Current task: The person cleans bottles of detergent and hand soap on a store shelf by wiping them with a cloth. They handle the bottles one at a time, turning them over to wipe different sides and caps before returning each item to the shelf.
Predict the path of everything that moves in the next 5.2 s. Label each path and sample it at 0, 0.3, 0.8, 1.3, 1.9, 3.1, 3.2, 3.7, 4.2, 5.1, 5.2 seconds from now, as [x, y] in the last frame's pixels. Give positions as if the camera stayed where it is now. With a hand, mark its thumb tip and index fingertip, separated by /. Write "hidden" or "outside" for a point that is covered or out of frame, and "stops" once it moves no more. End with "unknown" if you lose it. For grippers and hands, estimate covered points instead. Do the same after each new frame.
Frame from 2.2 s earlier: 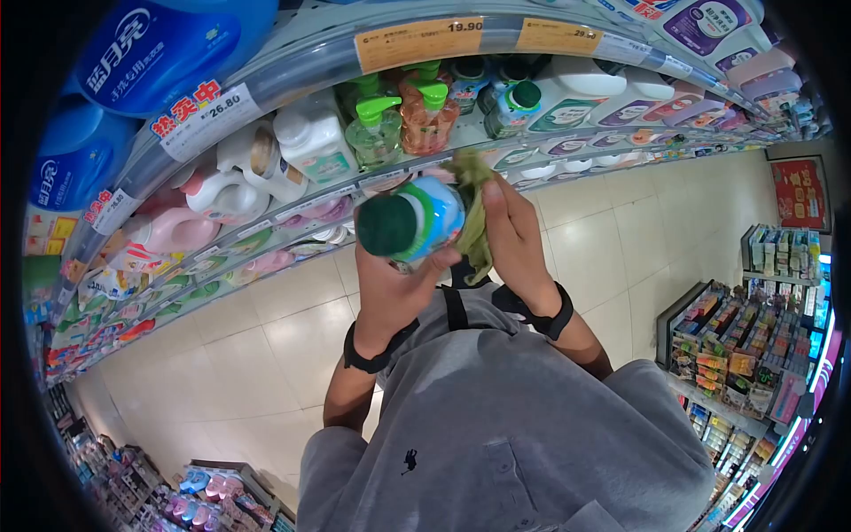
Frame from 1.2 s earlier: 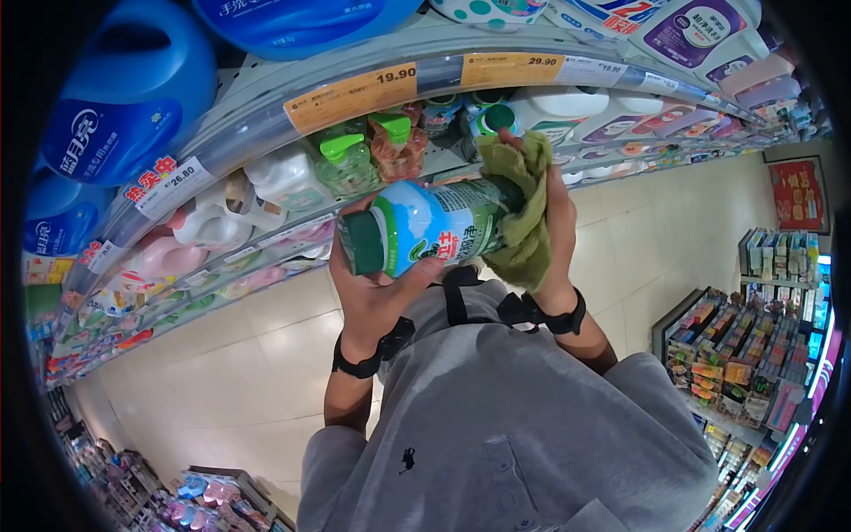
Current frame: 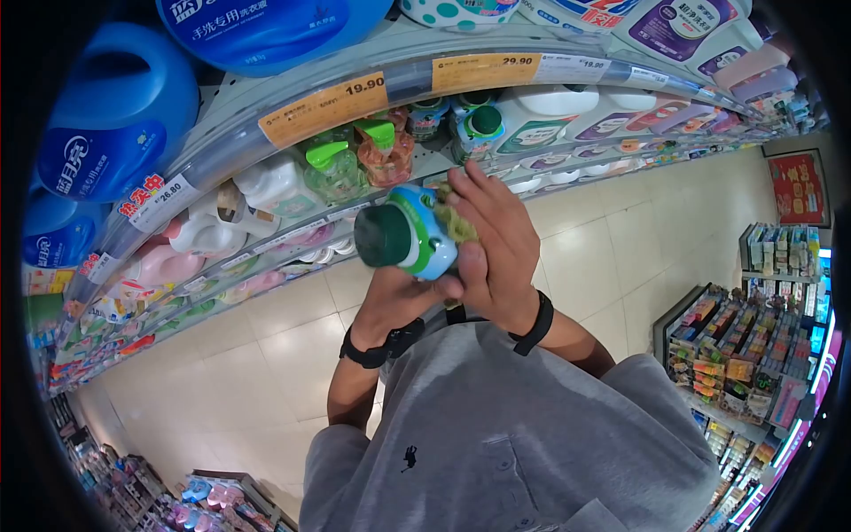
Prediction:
small blue bottle with green cap: [419, 231] [403, 245] [433, 217] [476, 186] [453, 175] [435, 142] stops
small blue bottle with green cap: [479, 130] [479, 130] [479, 130] [479, 130] [479, 130] [479, 130] [479, 130] [482, 133] [487, 146] [466, 215] [449, 231]
olive green cloth: [455, 221] [467, 240] [497, 254] [527, 214] [495, 212] [474, 193] [478, 194] [522, 186] [526, 190] [610, 227] [620, 293]
left hand: [460, 287]/[455, 234] [426, 323]/[412, 255] [462, 253]/[452, 222] [479, 206]/[457, 169] [444, 198]/[439, 157] [460, 189]/[430, 157] [461, 186]/[433, 157] [505, 151]/[469, 113] [513, 165]/[491, 123] [499, 237]/[451, 179] [481, 255]/[428, 199]
right hand: [464, 240]/[454, 198] [484, 217]/[466, 193] [500, 209]/[494, 197] [517, 203]/[507, 162] [490, 201]/[480, 167] [470, 177]/[460, 146] [473, 178]/[463, 148] [518, 167]/[507, 150] [521, 164]/[507, 142] [597, 301]/[585, 273] [596, 406]/[600, 376]

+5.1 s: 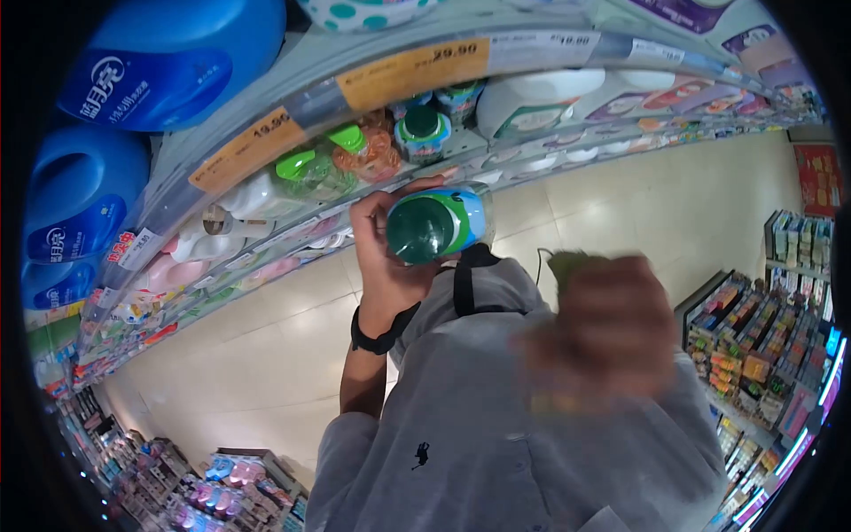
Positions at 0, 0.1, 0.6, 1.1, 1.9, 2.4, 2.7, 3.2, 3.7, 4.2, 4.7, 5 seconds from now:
small blue bottle with green cap: [440, 223] [421, 242] [367, 285] [368, 264] [474, 225] [522, 217] [507, 219] [465, 233] [499, 197] [534, 178] [483, 193] [475, 182]
olive green cloth: [572, 279] [566, 371] [391, 408] [428, 258] [527, 224] [583, 200] [560, 202] [528, 218] [551, 181] [577, 173] [519, 200] [509, 175]
left hand: [470, 253]/[404, 196] [451, 272]/[382, 219] [383, 317]/[331, 256] [385, 302]/[337, 244] [488, 240]/[453, 185] [530, 236]/[506, 176] [520, 242]/[492, 175] [480, 251]/[444, 192] [514, 211]/[476, 159] [539, 191]/[510, 139] [483, 214]/[459, 156] [487, 203]/[449, 148]
right hand: [543, 368]/[517, 350] [508, 489]/[503, 473] [389, 468]/[422, 331] [421, 226]/[400, 223] [548, 215]/[499, 163] [597, 178]/[548, 142] [571, 194]/[537, 150] [543, 207]/[516, 162] [560, 166]/[520, 133] [594, 145]/[547, 116] [558, 166]/[505, 131] [507, 160]/[494, 144]

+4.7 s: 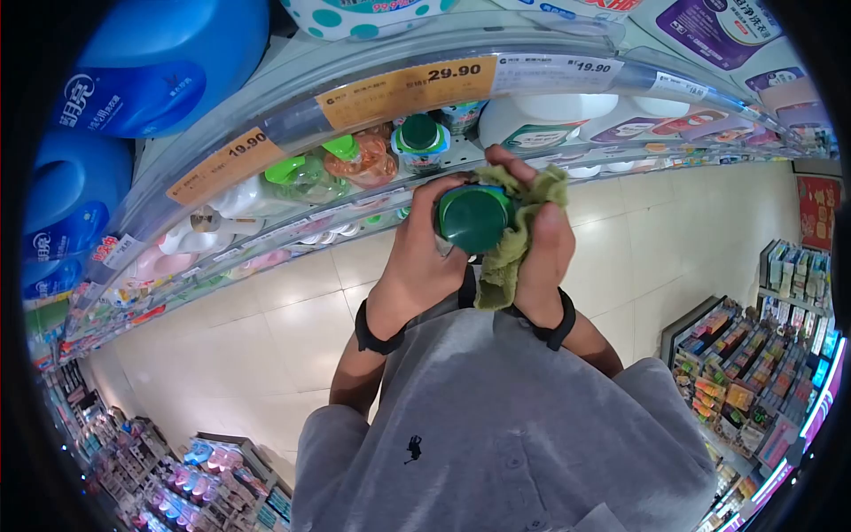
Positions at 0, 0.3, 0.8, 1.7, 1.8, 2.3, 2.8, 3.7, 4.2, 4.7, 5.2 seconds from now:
small blue bottle with green cap: [476, 217] [469, 207] [502, 182] [479, 149] [479, 146] [478, 144] [468, 133] [465, 142] stops
olive green cloth: [512, 237] [505, 198] [540, 224] [503, 205] [501, 201] [496, 196] [486, 183] [568, 204] [609, 140] [593, 126] [587, 125]
left hand: [474, 240]/[454, 179] [479, 229]/[444, 169] [477, 202]/[487, 155] [480, 182]/[442, 148] [476, 177]/[446, 143] [438, 158]/[448, 121] [426, 163]/[436, 142] [553, 223]/[561, 193] [637, 208]/[640, 195] [792, 372]/[800, 365] [594, 113]/[575, 70]
right hand: [558, 206]/[505, 157] [505, 182]/[494, 163] [528, 202]/[521, 164] [498, 181]/[505, 145] [493, 175]/[507, 139] [489, 176]/[508, 141] [481, 174]/[493, 137] [597, 196]/[571, 163] [604, 157]/[613, 140] [591, 132]/[593, 124] [592, 143]/[588, 137]

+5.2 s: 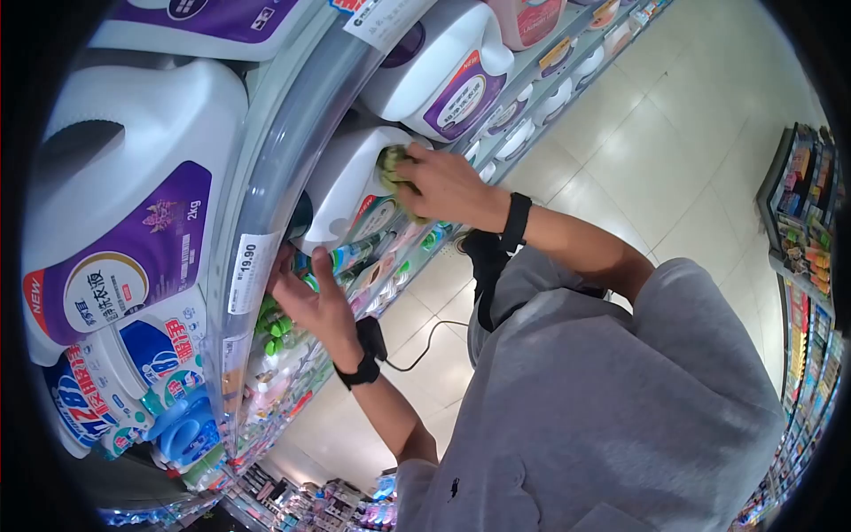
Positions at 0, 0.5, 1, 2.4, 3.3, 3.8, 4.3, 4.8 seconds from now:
olive green cloth: [395, 173] [410, 177] [404, 176] [394, 204] [404, 194] [390, 174] [387, 173] [410, 172]
left hand: [317, 249]/[275, 242] [313, 202]/[269, 211] [311, 200]/[268, 213] [309, 201]/[269, 214] [313, 202]/[270, 214] [314, 207]/[261, 217] [294, 229]/[265, 220] [294, 225]/[272, 219]
right hand: [412, 187]/[411, 177] [419, 194]/[401, 162] [418, 195]/[402, 161] [403, 219]/[399, 192] [409, 212]/[403, 183] [392, 188]/[384, 149] [384, 191]/[381, 147] [412, 195]/[411, 156]

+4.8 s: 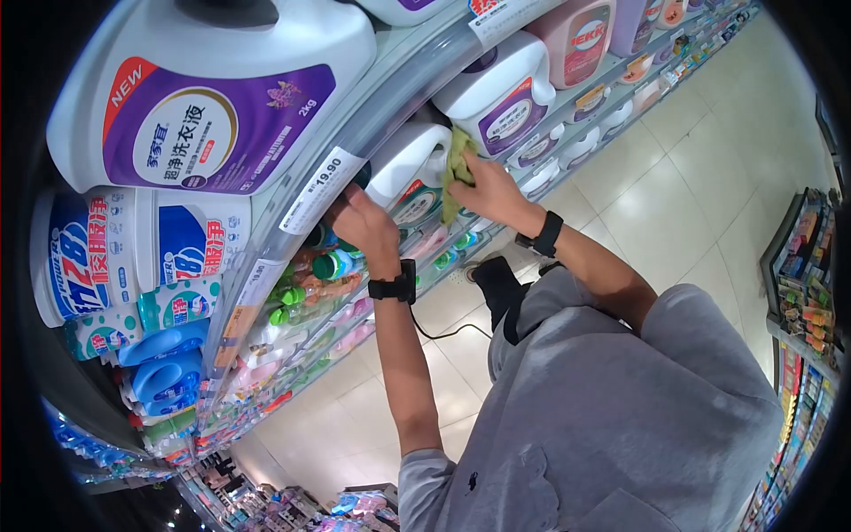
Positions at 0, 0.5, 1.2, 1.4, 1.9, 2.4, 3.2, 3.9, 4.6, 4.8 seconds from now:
olive green cloth: [456, 170] [450, 184] [529, 118] [542, 115] [547, 112] [553, 108] [538, 104] [557, 121] [554, 66] [536, 90]
left hand: [350, 184]/[325, 179] [349, 184]/[323, 178] [351, 187]/[331, 180] [349, 183]/[325, 177] [355, 184]/[343, 175] [349, 192]/[341, 196] [488, 55]/[468, 49] [501, 53]/[470, 47] [485, 56]/[463, 49] [486, 57]/[465, 49]
right hand: [454, 190]/[458, 158] [452, 201]/[450, 174] [533, 118]/[528, 91] [539, 120]/[534, 96] [544, 117]/[536, 90] [565, 131]/[549, 97] [538, 102]/[525, 93] [568, 127]/[552, 117] [557, 73]/[545, 57] [548, 102]/[533, 81]

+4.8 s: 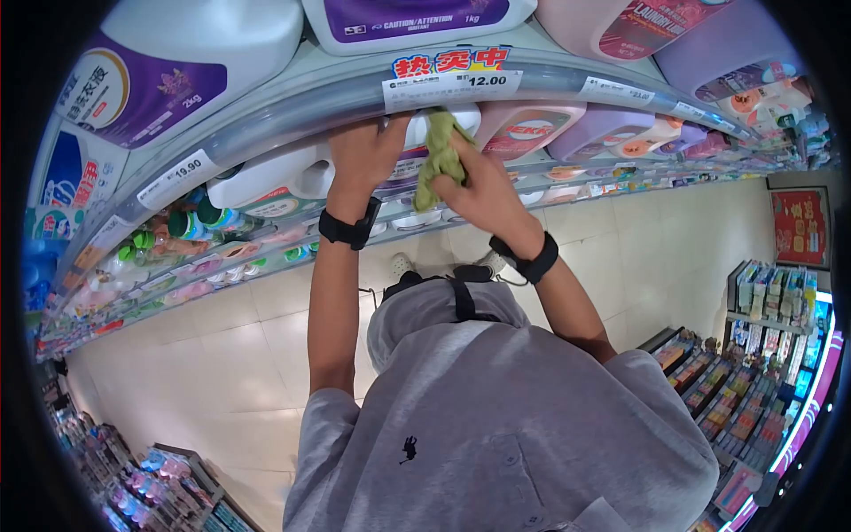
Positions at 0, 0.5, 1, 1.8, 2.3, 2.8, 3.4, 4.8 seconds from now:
olive green cloth: [439, 158] [433, 177] [444, 164] [458, 163] [458, 164] [444, 160] [493, 196] [548, 155]
left hand: [412, 105]/[401, 86] [406, 108]/[398, 91] [405, 111]/[395, 94] [405, 109]/[391, 88] [412, 106]/[397, 91] [409, 106]/[391, 89] [403, 109]/[388, 92] [508, 92]/[499, 82]
right hand: [443, 176]/[443, 148] [442, 176]/[444, 157] [444, 160]/[445, 146] [447, 185]/[455, 167] [454, 191]/[461, 179] [447, 171]/[457, 153] [488, 210]/[496, 199] [549, 170]/[552, 160]

